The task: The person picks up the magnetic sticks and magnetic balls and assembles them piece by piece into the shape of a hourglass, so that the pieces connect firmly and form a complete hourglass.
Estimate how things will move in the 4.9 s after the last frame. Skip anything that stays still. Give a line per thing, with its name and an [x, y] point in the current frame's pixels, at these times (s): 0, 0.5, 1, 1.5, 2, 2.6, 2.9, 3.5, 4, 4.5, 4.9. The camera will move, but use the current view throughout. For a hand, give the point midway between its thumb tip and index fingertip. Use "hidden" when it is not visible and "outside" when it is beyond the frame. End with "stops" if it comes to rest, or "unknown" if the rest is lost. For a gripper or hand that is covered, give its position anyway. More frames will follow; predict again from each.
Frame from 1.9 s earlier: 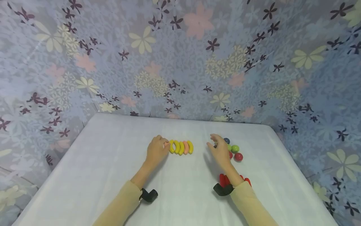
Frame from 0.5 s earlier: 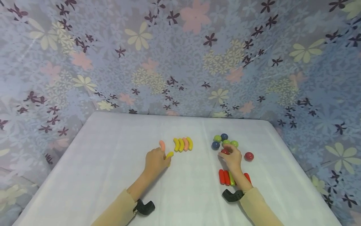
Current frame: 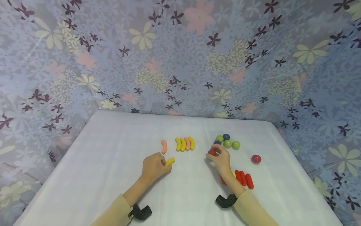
yellow curved magnetic stick: [170, 162] [172, 163] [174, 165] [173, 166] [169, 172] [171, 176] [171, 177] [171, 176] [171, 177] [176, 178] [180, 180]
red magnetic ball: [213, 153] [194, 157] [184, 160] [182, 160] [175, 161] [175, 161] [173, 161] [173, 161] [172, 161] [172, 164] [174, 169]
yellow curved magnetic stick: [192, 143] [192, 143] [192, 143] [192, 143] [192, 143] [192, 142] [196, 144] [189, 154] [185, 160] [181, 158] [179, 159]
left hand: [172, 166] [174, 167] [177, 169] [179, 166] [178, 161] stops
right hand: [213, 150] [195, 154] [185, 158] [184, 157] [196, 142] [198, 142] [201, 144] [196, 152] [190, 157] [202, 146] [217, 140]

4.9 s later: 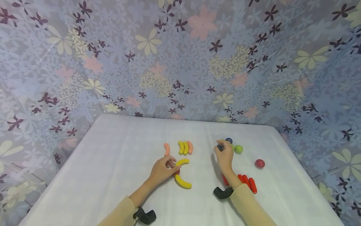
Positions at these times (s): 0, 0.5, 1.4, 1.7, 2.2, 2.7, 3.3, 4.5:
red magnetic ball: [177, 171] [172, 173] [171, 174] [171, 173] [171, 176] [171, 178] [170, 181] [170, 182]
yellow curved magnetic stick: [182, 162] [176, 163] [178, 163] [178, 163] [177, 163] [174, 164] [171, 167] [168, 170]
dark blue magnetic ball: [220, 148] [220, 148] [199, 155] [190, 160] [186, 162] [182, 161] [178, 161] [175, 161]
pink curved magnetic stick: [191, 148] [191, 148] [191, 148] [191, 148] [191, 148] [191, 148] [191, 146] [191, 157]
right hand: [220, 143] [222, 145] [201, 153] [193, 157] [190, 159] [195, 150] [196, 145] [195, 157]

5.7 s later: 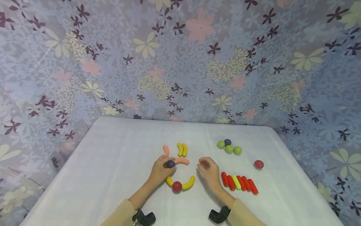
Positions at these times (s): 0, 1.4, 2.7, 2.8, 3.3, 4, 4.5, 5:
yellow curved magnetic stick: [190, 184] [191, 181] [192, 176] [194, 175] [197, 179] [198, 174] [197, 169] [196, 164]
red magnetic ball: [177, 186] [181, 187] [185, 185] [188, 184] [193, 186] [193, 186] [195, 182] [199, 178]
red magnetic ball: [258, 164] [261, 164] [194, 161] [193, 160] [188, 160] stops
yellow curved magnetic stick: [169, 181] [170, 185] [173, 185] [175, 185] [180, 187] [180, 187] [183, 186] [188, 185]
dark blue magnetic ball: [170, 164] [168, 166] [170, 173] [170, 173] [173, 175] [173, 175] [174, 176] [177, 177]
pink curved magnetic stick: [182, 161] [176, 161] [174, 162] [175, 161] [178, 162] stops
right hand: [203, 162] [262, 158] [196, 158] [195, 158] [191, 158] [200, 168] [199, 164] [200, 160]

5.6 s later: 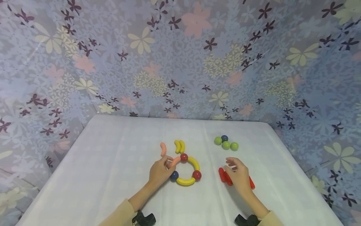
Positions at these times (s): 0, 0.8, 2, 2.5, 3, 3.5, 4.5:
lime green straight magnetic stick: [233, 177] [233, 175] [194, 151] [186, 150] stops
right hand: [229, 162] [234, 171] [197, 148] [190, 147] [208, 151] [229, 163] [229, 167]

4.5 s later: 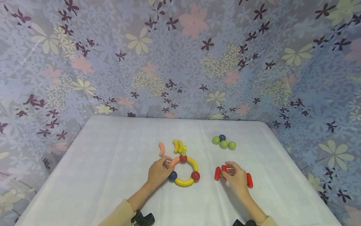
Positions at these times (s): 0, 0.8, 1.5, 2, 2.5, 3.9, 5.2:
yellow curved magnetic stick: [193, 164] [193, 164] [192, 162] [187, 159] [185, 156] stops
red magnetic ball: [195, 176] [195, 176] [194, 174] [195, 167] [195, 161] stops
red magnetic ball: [183, 159] [183, 159] [181, 159] [175, 162] stops
yellow curved magnetic stick: [184, 183] [184, 183] [185, 183] [193, 181] [197, 175] stops
dark blue magnetic ball: [173, 176] [173, 176] [174, 178] [180, 183] [188, 180] stops
pink curved magnetic stick: [174, 162] [174, 162] [172, 164] [173, 175] [177, 177] stops
lime green straight magnetic stick: [184, 151] [184, 151] [182, 150] [176, 154] [176, 157] stops
red straight magnetic stick: [224, 171] [200, 167] [198, 169] [198, 161] [196, 154] stops
red straight magnetic stick: [218, 173] [218, 173] [218, 173] [218, 173] [218, 173] [214, 168] [190, 176]
right hand: [227, 166] [203, 164] [200, 169] [200, 162] [200, 155] [218, 162] [204, 157]

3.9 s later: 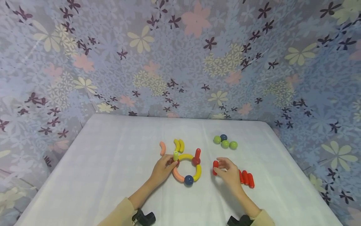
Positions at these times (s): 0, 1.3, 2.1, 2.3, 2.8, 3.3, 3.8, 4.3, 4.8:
lime green straight magnetic stick: [175, 156] [175, 156] [175, 156] [175, 156] [175, 156] [175, 156] [175, 156] [176, 156] [182, 161]
red straight magnetic stick: [215, 168] [191, 176] [191, 176] [191, 176] [191, 176] [191, 176] [191, 176] [190, 176] [189, 173]
green magnetic ball: [234, 145] [234, 145] [234, 146] [234, 146] [234, 143] [210, 148] [194, 166] [193, 169] [190, 165]
right hand: [219, 162] [206, 157] [234, 143] [236, 144] [235, 141] [211, 146] [195, 164] [194, 168] [194, 170]

